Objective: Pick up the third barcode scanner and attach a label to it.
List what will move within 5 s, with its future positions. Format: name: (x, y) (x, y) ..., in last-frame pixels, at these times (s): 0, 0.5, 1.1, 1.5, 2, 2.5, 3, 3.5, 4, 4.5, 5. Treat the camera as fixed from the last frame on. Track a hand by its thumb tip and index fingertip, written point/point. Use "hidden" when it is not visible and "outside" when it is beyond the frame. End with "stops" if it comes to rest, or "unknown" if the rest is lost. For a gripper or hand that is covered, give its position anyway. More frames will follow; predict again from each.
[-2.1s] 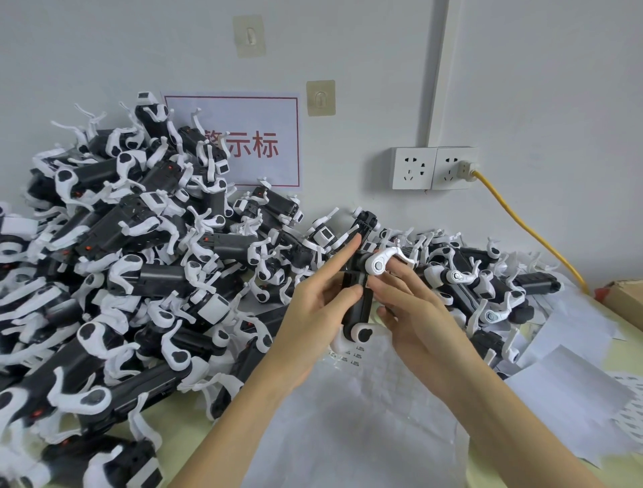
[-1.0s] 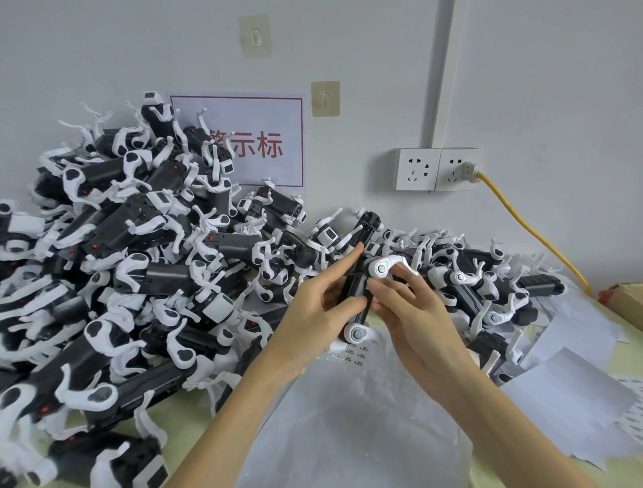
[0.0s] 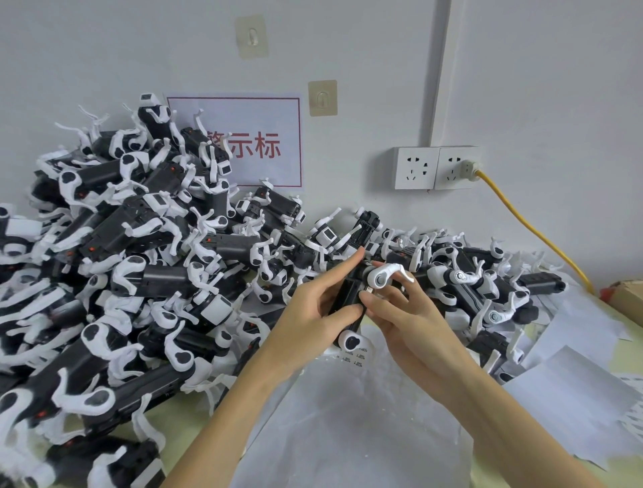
black and white barcode scanner: (354, 302) (347, 296) (363, 267) (370, 265) outside hidden hidden hidden hidden hidden hidden
black and white barcode scanner: hidden hidden (341, 290) (341, 290) (341, 290) (341, 290) (341, 290) (359, 292) (374, 272) (363, 271) (356, 270)
left hand: (355, 306)/(363, 249) (348, 301)/(331, 242) (341, 263)/(336, 249) (333, 266)/(339, 246) (343, 271)/(355, 255) (326, 338)/(324, 304) (307, 327)/(325, 314) (328, 271)/(339, 254) (326, 256)/(323, 244) (351, 270)/(339, 268) (376, 303)/(333, 260)
right hand: (363, 296)/(365, 270) (381, 278)/(385, 244) (383, 282)/(371, 268) (366, 309)/(388, 262) (523, 214)/(509, 204) (420, 263)/(406, 260) (386, 297)/(371, 296) (344, 325)/(368, 272) (374, 297)/(389, 265) (388, 272)/(378, 278) (382, 279)/(395, 274)

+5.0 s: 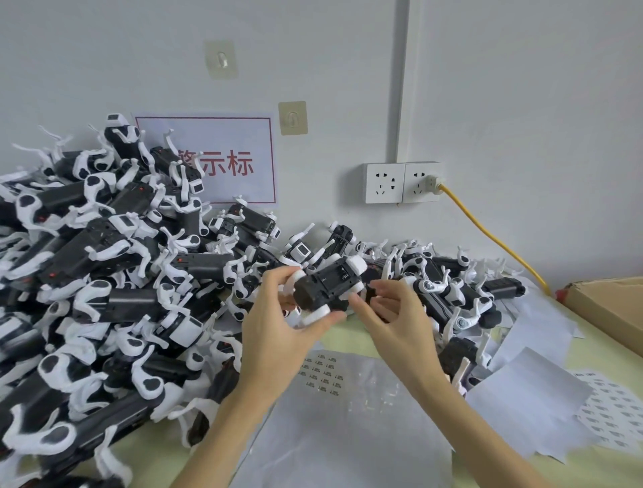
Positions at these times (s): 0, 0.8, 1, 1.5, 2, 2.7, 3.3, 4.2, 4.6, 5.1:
black and white barcode scanner: (328, 285) (336, 303) (341, 296) (330, 295) (329, 295) (332, 310) (339, 310) (333, 299) (334, 292) (359, 309)
left hand: (347, 316)/(305, 276) (321, 290)/(323, 277) (311, 288)/(315, 282) (326, 321)/(309, 274) (323, 312)/(304, 249) (291, 268)/(324, 283) (331, 312)/(323, 289) (340, 316)/(308, 278) (342, 304)/(300, 293) (381, 354)/(350, 279)
right hand: (353, 292)/(366, 287) (361, 300)/(364, 261) (370, 289)/(367, 260) (352, 317)/(352, 269) (349, 317)/(353, 263) (362, 284)/(347, 291) (391, 270)/(345, 307) (356, 293)/(344, 323) (341, 313)/(344, 278) (350, 342)/(336, 308)

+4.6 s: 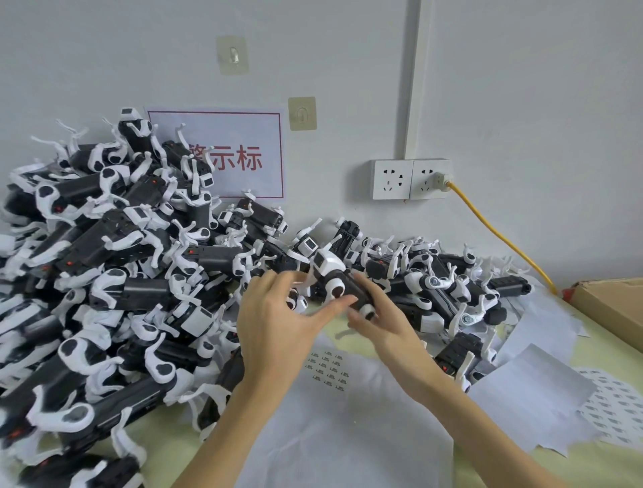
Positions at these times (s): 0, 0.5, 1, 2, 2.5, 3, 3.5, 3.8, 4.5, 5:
black and white barcode scanner: (342, 285) (366, 302) (355, 303) (303, 312) (319, 288) (285, 281) (297, 291) stops
white label backing sheet: (350, 424) (350, 424) (350, 424) (350, 424) (350, 424) (340, 419) (336, 409) stops
left hand: (350, 296)/(308, 286) (387, 346)/(358, 272) (333, 274)/(331, 285) (237, 261)/(287, 287) (308, 279)/(306, 271) (312, 292)/(303, 274) (329, 302)/(330, 302) (330, 304)/(326, 311) stops
right hand: (348, 306)/(351, 272) (356, 334)/(342, 301) (361, 322)/(352, 300) (324, 334)/(332, 271) (363, 315)/(355, 302) (340, 343)/(338, 334) (355, 315)/(347, 314) (354, 317)/(343, 303) (346, 318)/(339, 310) (347, 317)/(339, 306)

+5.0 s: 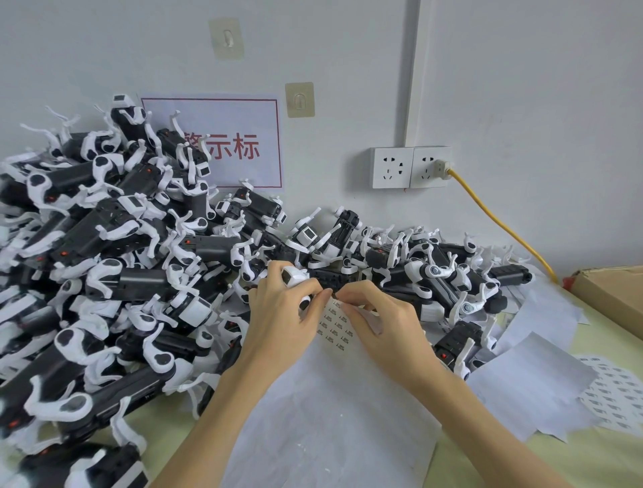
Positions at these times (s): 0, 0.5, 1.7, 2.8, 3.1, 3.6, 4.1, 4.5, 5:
black and white barcode scanner: (297, 283) (298, 283) (301, 257) (344, 289) (339, 290) (338, 298) stops
white label backing sheet: (334, 398) (334, 399) (340, 413) stops
small printed label: hidden (341, 302) (364, 266) (357, 276) (351, 280) stops
left hand: (325, 291)/(321, 300) (325, 292)/(320, 302) (318, 267)/(261, 229) (357, 298)/(343, 262) (345, 297)/(341, 262) (338, 289)/(338, 270) (335, 287)/(340, 273) (340, 272)/(347, 278) (336, 273)/(342, 276)
right hand: (347, 306)/(339, 295) (350, 307)/(348, 300) (370, 272)/(360, 266) (360, 282)/(357, 275) (356, 283)/(363, 267) (351, 284)/(378, 250) (348, 285)/(372, 253) (349, 286)/(365, 252) (358, 284)/(368, 257)

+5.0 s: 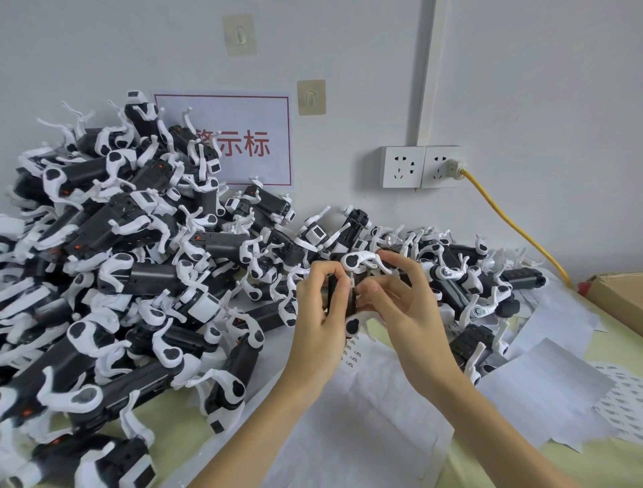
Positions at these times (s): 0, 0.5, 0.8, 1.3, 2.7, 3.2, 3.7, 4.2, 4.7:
black and white barcode scanner: (344, 294) (342, 294) (346, 297) (349, 297) (350, 299) stops
left hand: (346, 272)/(352, 276) (338, 271)/(345, 272) (348, 274)/(356, 273) (347, 274)/(356, 271) (350, 289)/(354, 253) (348, 288)/(353, 253) (348, 289)/(354, 255) (343, 291)/(359, 257) (341, 291)/(357, 258)
right hand: (368, 284)/(378, 257) (355, 289)/(355, 284) (360, 287)/(358, 289) (363, 289)/(359, 298) (359, 292)/(357, 300) (360, 293)/(357, 300) (366, 293)/(360, 305) (359, 290)/(364, 307) (353, 290)/(362, 297)

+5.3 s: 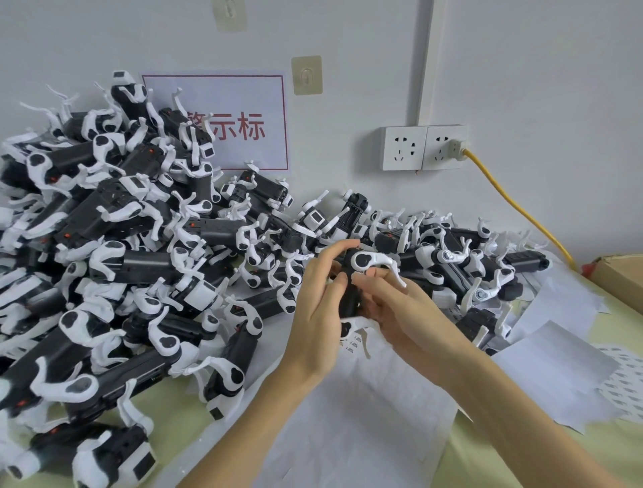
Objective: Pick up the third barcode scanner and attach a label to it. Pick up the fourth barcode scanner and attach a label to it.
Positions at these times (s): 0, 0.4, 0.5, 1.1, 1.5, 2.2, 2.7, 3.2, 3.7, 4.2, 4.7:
black and white barcode scanner: (352, 290) (354, 290) (355, 290) (346, 294) (363, 262) (343, 266) (557, 172) hidden hidden hidden hidden
black and white barcode scanner: hidden hidden hidden hidden hidden hidden (429, 288) (429, 288) (411, 286) (400, 287) (394, 258)
small printed label: hidden hidden hidden hidden (387, 262) (362, 277) hidden hidden hidden hidden hidden
left hand: (340, 276)/(360, 245) (342, 276)/(362, 245) (342, 278)/(364, 246) (326, 253)/(326, 236) (358, 270)/(339, 244) (351, 285)/(318, 231) (312, 243)/(341, 244) (325, 256)/(343, 270) (332, 305)/(324, 286) (329, 300)/(327, 285) (319, 303)/(313, 278)
right hand: (351, 279)/(361, 283) (352, 280)/(365, 288) (351, 277)/(357, 286) (373, 269)/(364, 262) (398, 250)/(384, 248) (366, 282)/(371, 244) (581, 198)/(506, 203) (582, 217)/(543, 219) (419, 269)/(405, 261) (401, 285)/(392, 270) (385, 264)/(391, 245)

